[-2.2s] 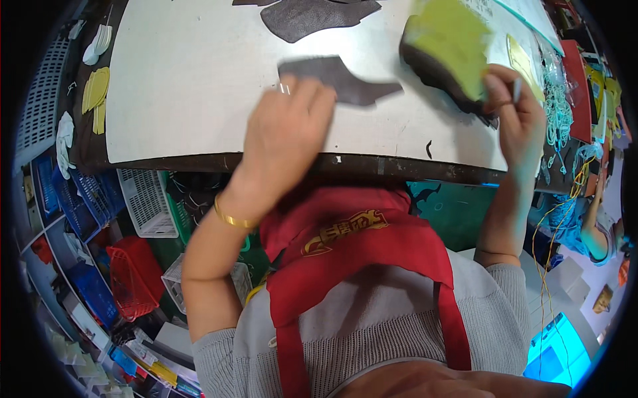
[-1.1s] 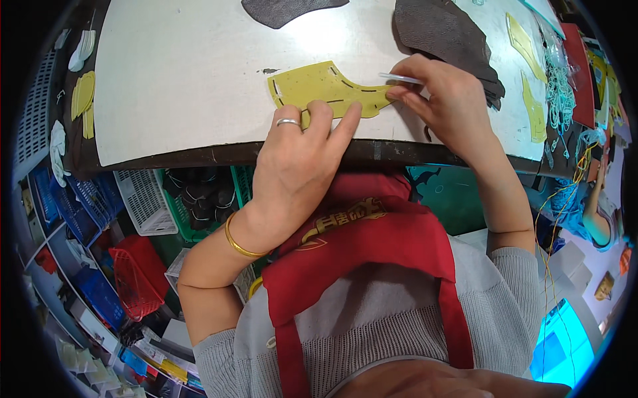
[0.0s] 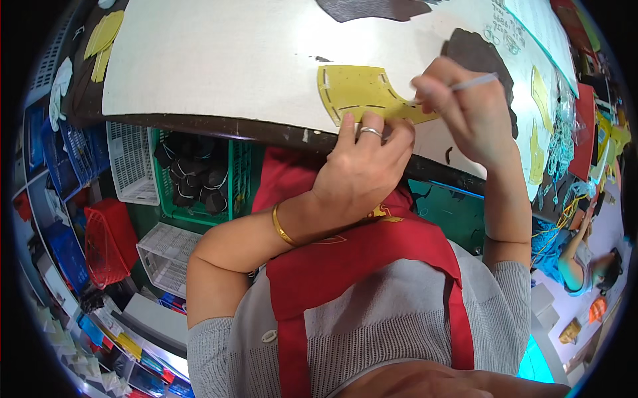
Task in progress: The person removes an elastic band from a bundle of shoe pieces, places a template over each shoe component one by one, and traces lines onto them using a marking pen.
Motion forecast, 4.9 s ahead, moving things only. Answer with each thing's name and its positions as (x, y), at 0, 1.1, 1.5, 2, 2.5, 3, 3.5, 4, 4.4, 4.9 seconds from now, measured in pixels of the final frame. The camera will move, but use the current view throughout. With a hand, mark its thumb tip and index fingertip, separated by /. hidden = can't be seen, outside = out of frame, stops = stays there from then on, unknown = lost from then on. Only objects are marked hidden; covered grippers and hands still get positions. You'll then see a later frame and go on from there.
yellow slotted template: (367, 96) (419, 72) (401, 85) (365, 96) (366, 97) (330, 89) (354, 94) (356, 96) (366, 96) (495, 60)
white marking pen: (461, 86) (470, 105) (479, 122) (426, 102) (441, 108) (369, 88) (411, 109) (426, 85) (474, 74) (541, 101)
dark leather shoe piece: hidden (432, 121) (484, 73) hidden hidden hidden hidden hidden hidden hidden
dark leather shoe piece: (367, 8) (367, 8) (355, 97) (390, 127) hidden hidden hidden hidden hidden (488, 78)
left hand: (390, 155)/(403, 123) (381, 90)/(399, 73) (342, 125)/(351, 112) (347, 135)/(356, 116) (347, 140)/(377, 115) (390, 160)/(395, 122) (391, 156)/(393, 125) (390, 143)/(408, 119) (387, 133)/(409, 115) (377, 25)/(381, 11)
right hand: (412, 85)/(417, 83) (460, 102)/(457, 94) (457, 105)/(453, 94) (413, 103)/(410, 92) (434, 104)/(440, 94) (340, 110)/(347, 101) (377, 109)/(394, 102) (399, 84)/(410, 82) (443, 79)/(438, 81) (520, 96)/(515, 94)

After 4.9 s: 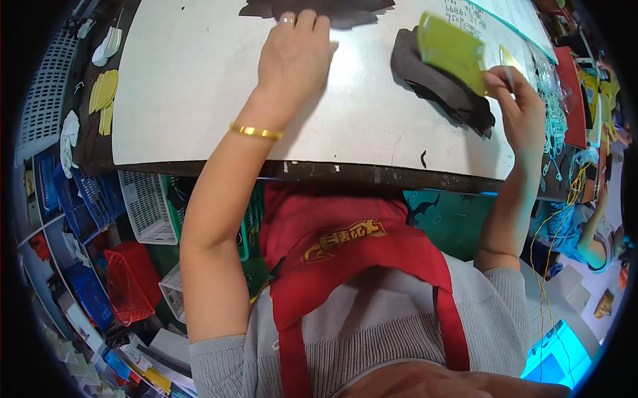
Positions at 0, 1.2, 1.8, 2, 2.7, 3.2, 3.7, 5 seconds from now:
yellow slotted template: (454, 52) (335, 126) (304, 122) (305, 124) (336, 127) (331, 124) (331, 125) (343, 122)
white marking pen: (509, 78) (405, 124) (323, 114) (320, 119) (421, 89) (419, 111) (432, 118) (408, 117)
dark leather shoe piece: (329, 12) hidden hidden hidden hidden hidden hidden (435, 65)
left hand: (333, 52)/(333, 38) (322, 165)/(344, 142) (367, 184)/(368, 146) (369, 183)/(369, 145) (364, 173)/(372, 146) (361, 161)/(377, 139) (356, 159)/(377, 138) (319, 158)/(322, 146)
right hand: (486, 80)/(482, 79) (393, 131)/(401, 122) (301, 134)/(312, 125) (298, 147)/(311, 135) (368, 107)/(377, 105) (383, 115)/(392, 110) (397, 124)/(412, 117) (390, 123)/(385, 118)

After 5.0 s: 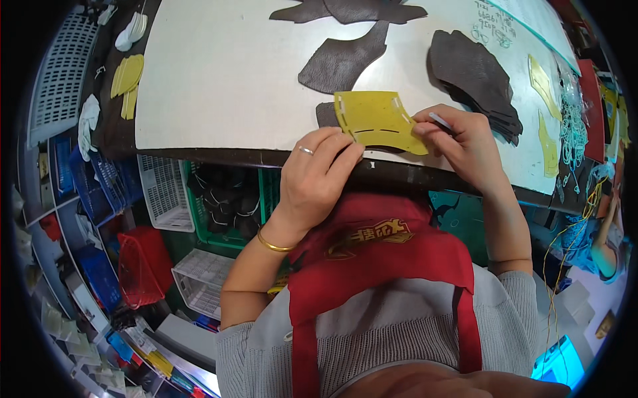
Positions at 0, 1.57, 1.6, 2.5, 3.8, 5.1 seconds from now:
yellow slotted template: (377, 121) (353, 126) (353, 125) (360, 125) (364, 117) (346, 118)
white marking pen: (441, 121) (350, 94) (358, 94) (457, 127) (426, 111) (388, 93)
dark leather shoe piece: (334, 117) hidden hidden hidden (467, 68) hidden
left hand: (352, 156)/(356, 144) (394, 181)/(396, 144) (395, 180)/(395, 144) (389, 163)/(404, 140) (355, 152)/(362, 137) (400, 172)/(395, 137)
right hand: (424, 126)/(419, 120) (317, 111)/(329, 99) (321, 113)/(333, 101) (429, 125)/(444, 122) (405, 117)/(403, 109) (341, 117)/(350, 106)

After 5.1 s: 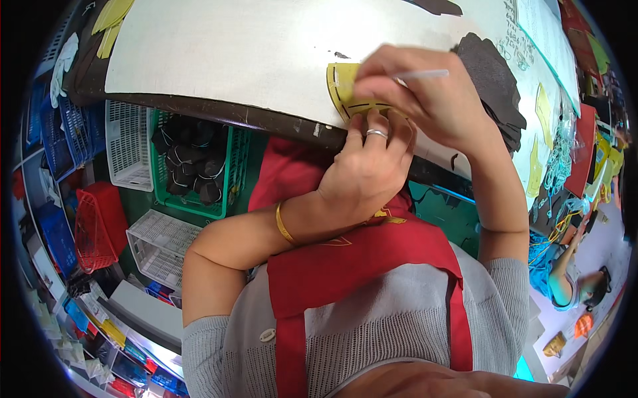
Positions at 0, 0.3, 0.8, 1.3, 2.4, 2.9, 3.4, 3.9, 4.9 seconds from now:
yellow slotted template: (349, 90) (371, 94) (367, 92) (398, 75) (369, 93) (372, 93) (343, 84) (344, 84) (367, 93)
white marking pen: (414, 75) (457, 87) (470, 107) (436, 106) (428, 108) (480, 113) (388, 83) (387, 86) (443, 77)
dark leather shoe piece: hidden hidden hidden (428, 122) (481, 72) hidden hidden hidden hidden
dark leather shoe piece: hidden hidden hidden outside (392, 127) hidden hidden hidden hidden
left hand: (395, 158)/(398, 121) (391, 150)/(404, 119) (394, 133)/(399, 121) (393, 109)/(413, 95) (349, 130)/(363, 111) (367, 141)/(385, 114) (391, 161)/(395, 120) (394, 159)/(393, 122) (396, 143)/(397, 120)
right hand: (356, 86)/(366, 77) (410, 90)/(420, 87) (439, 99)/(454, 101) (444, 108)/(447, 98) (420, 107)/(417, 95) (455, 89)/(459, 80) (341, 110)/(362, 100) (349, 112)/(358, 101) (413, 73)/(412, 73)

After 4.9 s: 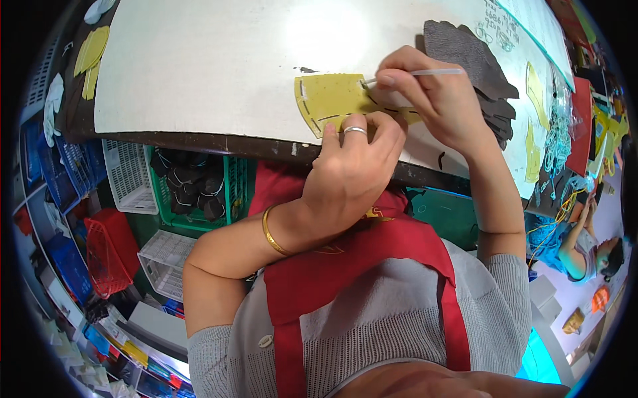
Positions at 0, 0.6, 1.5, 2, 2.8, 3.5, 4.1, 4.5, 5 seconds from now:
yellow slotted template: (341, 101) (341, 98) (544, 113) (486, 121) (371, 99) (374, 99) (355, 95) (377, 98) (376, 99)
white marking pen: (417, 74) (404, 74) (547, 158) (530, 110) (432, 79) (435, 76) (365, 48) (409, 64) (481, 111)
stack of dark leather pieces: (471, 70) (471, 70) (502, 69) (503, 58) stops
left hand: (377, 149)/(376, 125) (359, 136)/(377, 114) (487, 86)/(515, 67) (470, 103)/(508, 79) (355, 146)/(357, 117) (342, 132)/(363, 109) (376, 158)/(390, 126) (375, 163)/(389, 131) (378, 158)/(380, 135)
right hand: (383, 75)/(384, 73) (401, 81)/(406, 82) (538, 140)/(534, 139) (515, 105)/(485, 94) (406, 83)/(399, 75) (410, 101)/(414, 82) (331, 56)/(335, 60) (381, 65)/(395, 60) (430, 105)/(437, 106)

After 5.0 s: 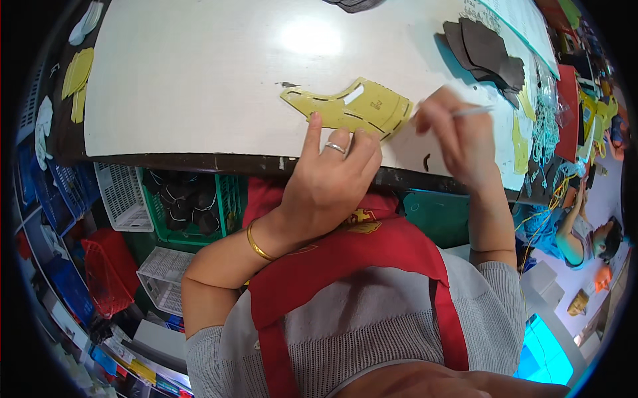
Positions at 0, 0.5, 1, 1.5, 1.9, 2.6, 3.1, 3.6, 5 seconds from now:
yellow slotted template: (359, 107) (350, 108) (456, 83) (351, 116) (343, 118) (333, 119) (349, 114) (349, 114) (485, 83)
white marking pen: (464, 112) (461, 108) (491, 85) (411, 91) (390, 90) (386, 66) (384, 64) (453, 116) (525, 110)
dark leather shoe piece: hidden hidden outside (319, 104) hidden hidden hidden hidden (446, 86)
dark leather shoe piece: hidden hidden hidden hidden hidden hidden outside outside (338, 11)
left hand: (364, 166)/(365, 143) (359, 159)/(364, 138) (325, 28)/(330, 12) (339, 171)/(339, 137) (331, 161)/(330, 133) (348, 171)/(354, 138) (354, 170)/(356, 141) (348, 172)/(355, 141) (315, 49)/(321, 37)
right hand: (412, 110)/(420, 110) (420, 95)/(412, 99) (490, 90)/(486, 82) (385, 90)/(381, 81) (375, 96)/(378, 79) (342, 89)/(337, 85) (349, 83)/(362, 73) (395, 117)/(405, 121) (506, 97)/(499, 90)

